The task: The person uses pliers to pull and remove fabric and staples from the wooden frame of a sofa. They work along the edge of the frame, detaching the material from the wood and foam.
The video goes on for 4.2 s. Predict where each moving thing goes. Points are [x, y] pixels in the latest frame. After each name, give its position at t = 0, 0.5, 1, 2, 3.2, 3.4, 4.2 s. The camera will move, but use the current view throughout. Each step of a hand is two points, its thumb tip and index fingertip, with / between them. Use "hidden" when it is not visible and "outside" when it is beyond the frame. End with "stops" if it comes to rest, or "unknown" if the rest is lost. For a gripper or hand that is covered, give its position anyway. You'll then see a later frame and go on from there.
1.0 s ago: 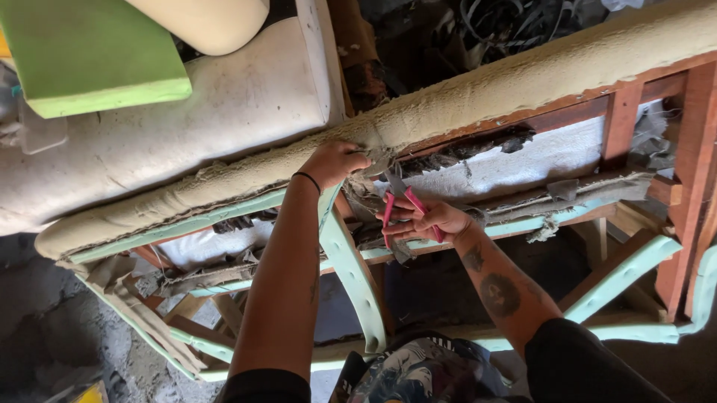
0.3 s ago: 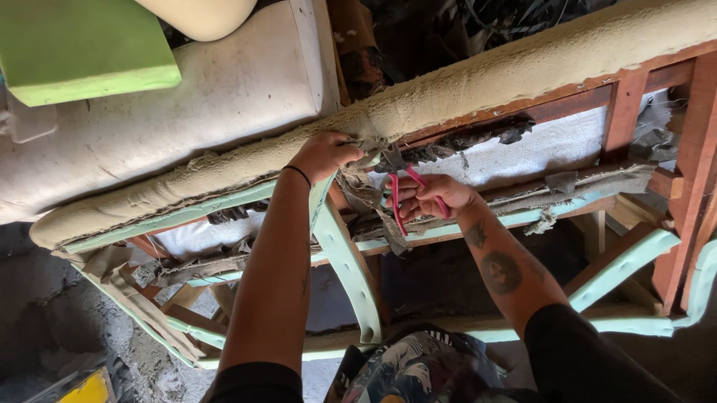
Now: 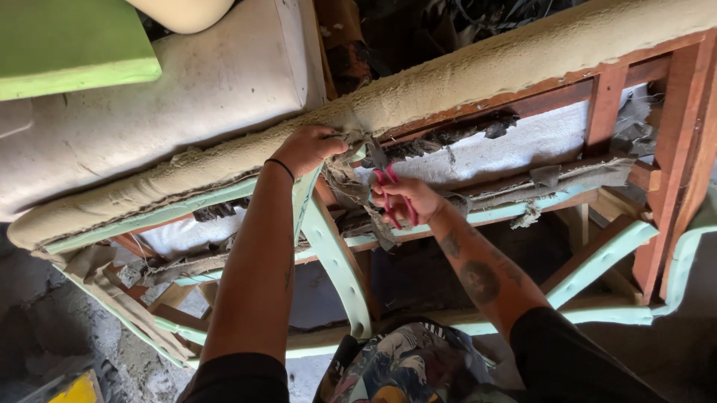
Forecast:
pink-handled pliers: [388, 181] [384, 181] [395, 200] [403, 178] [407, 170] [403, 179] [394, 185]
torn grey-brown fabric strip: [350, 186] [344, 195] [333, 203] [352, 191] [352, 186] [351, 188] [355, 191]
left hand: [341, 143]/[338, 147] [348, 158]/[347, 159] [346, 158]/[344, 136] [350, 132]/[345, 140] [349, 141]/[345, 150] stops
right hand: [383, 191]/[376, 192] [371, 187]/[376, 191] [381, 217]/[388, 197] [397, 156]/[417, 181] [401, 148]/[427, 173] [399, 152]/[419, 181] [375, 178]/[388, 193]

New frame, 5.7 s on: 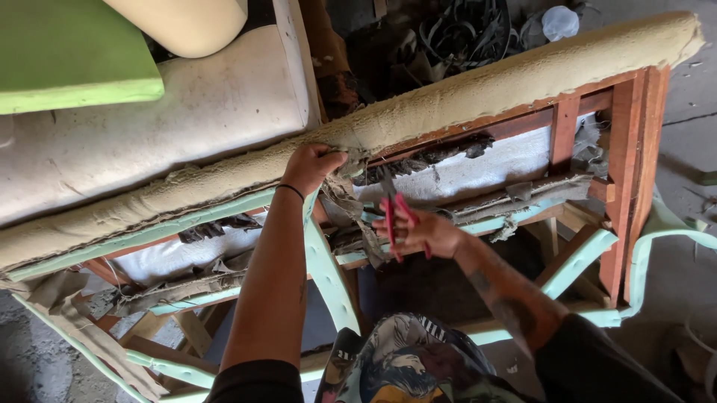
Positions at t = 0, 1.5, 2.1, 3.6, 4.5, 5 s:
pink-handled pliers: [394, 205] [376, 197] [396, 196] [383, 197] [400, 205] [385, 196]
torn grey-brown fabric strip: [348, 204] [347, 207] [343, 210] [341, 213] [353, 229] [344, 218]
left hand: [343, 156]/[338, 167] [339, 166]/[331, 174] [338, 170]/[330, 176] [340, 167]/[330, 177] [354, 190]/[344, 207] [333, 150]/[343, 164]
right hand: [403, 246]/[381, 205] [375, 212]/[378, 200] [403, 213]/[383, 202] [372, 203]/[379, 203] [406, 224]/[386, 199] [395, 208]/[366, 200]

